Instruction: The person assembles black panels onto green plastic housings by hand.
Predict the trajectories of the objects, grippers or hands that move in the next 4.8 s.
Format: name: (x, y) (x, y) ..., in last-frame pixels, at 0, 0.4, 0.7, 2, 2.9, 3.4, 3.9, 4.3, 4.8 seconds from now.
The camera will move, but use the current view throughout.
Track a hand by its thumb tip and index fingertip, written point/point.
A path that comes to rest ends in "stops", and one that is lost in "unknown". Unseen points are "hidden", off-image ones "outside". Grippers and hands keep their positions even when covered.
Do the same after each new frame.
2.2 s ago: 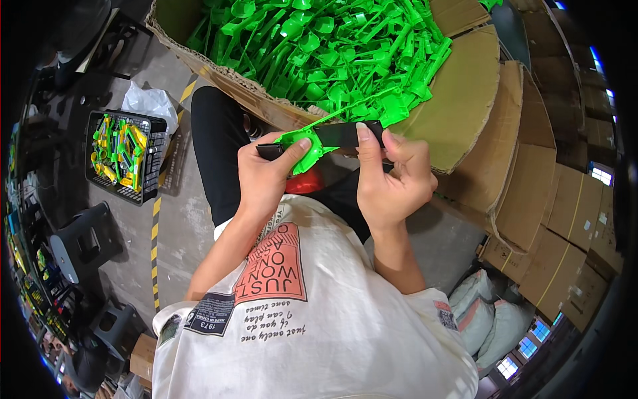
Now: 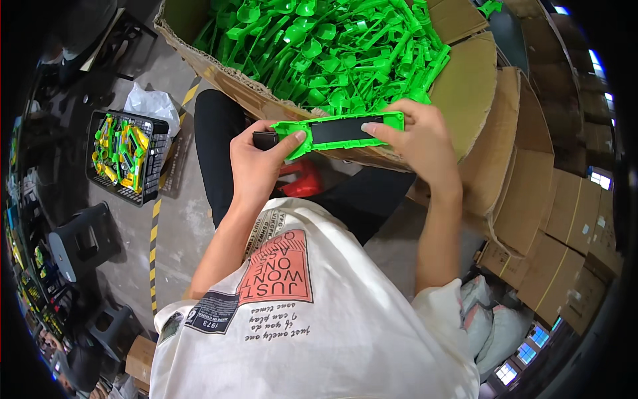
green plastic housing: (339, 132) (330, 133) (328, 131) (523, 179) hidden hidden hidden hidden hidden
black rectangular panel: (264, 140) (271, 127) (271, 126) (275, 150) (235, 170) (255, 146) (254, 144) stops
black rectangular panel: hidden hidden hidden hidden (253, 159) (281, 125) (286, 125) (282, 117) (283, 116)
left hand: (302, 134)/(294, 130) (307, 129)/(282, 120) (312, 126)/(285, 115) (270, 122)/(281, 127) (246, 147)/(238, 148) (263, 111)/(264, 105) (270, 116)/(266, 118) (264, 109)/(262, 111) (262, 108)/(260, 109)
right hand: (373, 120)/(393, 123) (357, 132)/(388, 136) (356, 134)/(378, 121) (499, 128)/(484, 103) (325, 34)/(329, 27) (348, 133)/(341, 126) (327, 145)/(327, 135) (322, 143)/(317, 126) (318, 143)/(322, 118)

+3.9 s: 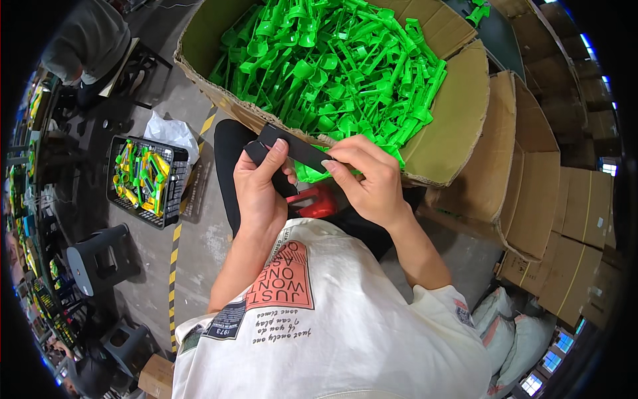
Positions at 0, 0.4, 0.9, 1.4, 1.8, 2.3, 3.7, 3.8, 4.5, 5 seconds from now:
black rectangular panel: (269, 166) (268, 166) (267, 164) (264, 161) (262, 164) (279, 168) (287, 167) (286, 167) (282, 169) (278, 166)
green plastic housing: (334, 168) (334, 165) (334, 169) (332, 171) (337, 174) (334, 172) (345, 150) (345, 150) (345, 155) (340, 155)
black rectangular panel: (296, 149) (293, 142) (293, 141) (293, 140) (297, 148) (335, 155) (356, 151) (354, 153) (355, 147) (347, 151)
left hand: (282, 141)/(279, 143) (277, 136)/(275, 138) (275, 135)/(274, 136) (272, 133)/(272, 136) (281, 146)/(276, 150) (308, 167)/(304, 160) (322, 162)/(313, 161) unknown
right hand: (333, 165)/(332, 155) (329, 164)/(323, 148) (325, 163)/(327, 141) (318, 176)/(309, 154) (322, 160)/(334, 150) (356, 157)/(368, 144) (367, 147)/(380, 141) (365, 147)/(378, 141) (371, 136)/(380, 135) (369, 141)/(381, 133)

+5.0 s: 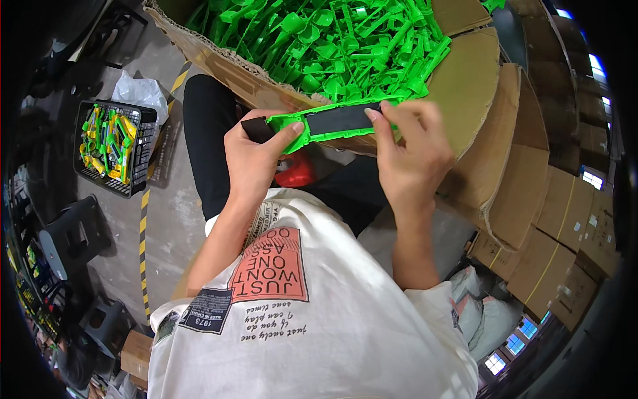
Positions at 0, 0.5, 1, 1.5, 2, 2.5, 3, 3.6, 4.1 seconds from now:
black rectangular panel: (257, 130) (252, 114) (249, 108) (247, 98) (238, 104) (248, 114) (242, 115) (280, 133) (340, 238)
green plastic housing: (335, 122) (330, 117) (329, 115) (327, 108) (332, 115) (333, 128) (486, 117) (395, 160) (416, 173)
black rectangular panel: (344, 119) (337, 116) (334, 112) (336, 106) (336, 113) (337, 126) (487, 121) (404, 157) (412, 168)
left hand: (299, 125)/(290, 119) (300, 113)/(274, 102) (296, 107)/(266, 96) (302, 102)/(267, 93) (270, 101)/(262, 92) (292, 118)/(276, 114) (257, 105)/(265, 112) (310, 142)/(316, 108) (344, 194)/(365, 187)
right hand: (373, 110)/(390, 103) (368, 116)/(391, 115) (365, 115)/(391, 116) (359, 111)/(381, 101) (359, 114)/(373, 104) (408, 117)/(372, 102) (521, 183)/(517, 149) (477, 157)/(447, 134) (471, 126)/(434, 163)

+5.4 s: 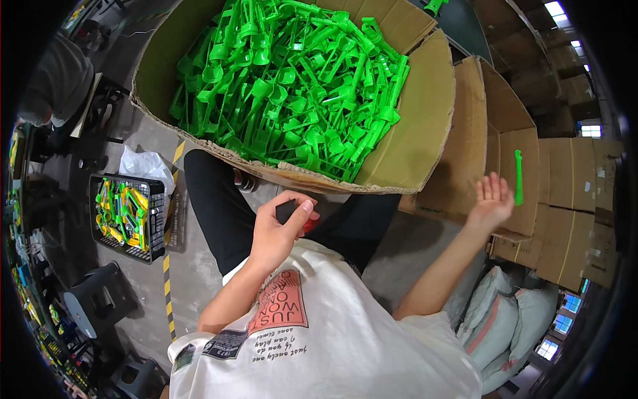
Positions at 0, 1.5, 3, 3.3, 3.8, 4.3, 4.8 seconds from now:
black rectangular panel: (286, 210) (275, 189) (284, 195) (291, 205) (319, 185) (317, 186) (306, 187)
green plastic housing: hidden (294, 162) (286, 170) (286, 181) (307, 192) (308, 172) (308, 171)
left hand: (310, 202)/(313, 203) (255, 186)/(245, 186) (284, 195)/(277, 198) (261, 192)/(273, 189) (281, 193)/(285, 188) (286, 189)/(290, 190) (287, 189)/(291, 188)
right hand: (514, 198)/(503, 180) (325, 183)/(318, 176) (305, 180)/(305, 177) (308, 195)/(307, 187) (339, 181)/(353, 155) (332, 183)/(344, 176) (318, 186)/(324, 182)

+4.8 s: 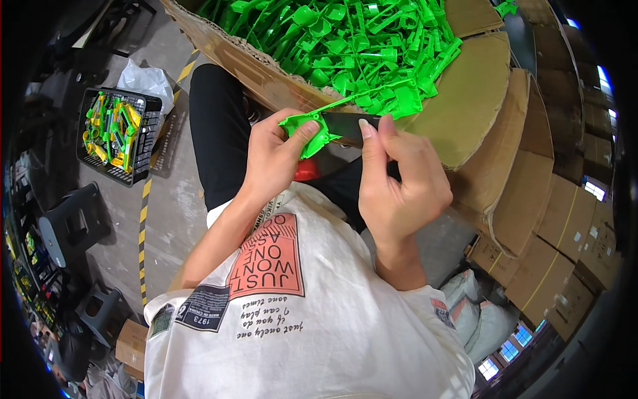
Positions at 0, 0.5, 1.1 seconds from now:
black rectangular panel: (353, 126) (361, 112) (348, 112)
left hand: (316, 125)/(318, 126) (322, 120)/(321, 124) (325, 117)/(306, 119)
right hand: (367, 129)/(379, 126) (386, 110)/(397, 104) (389, 104)/(409, 97)

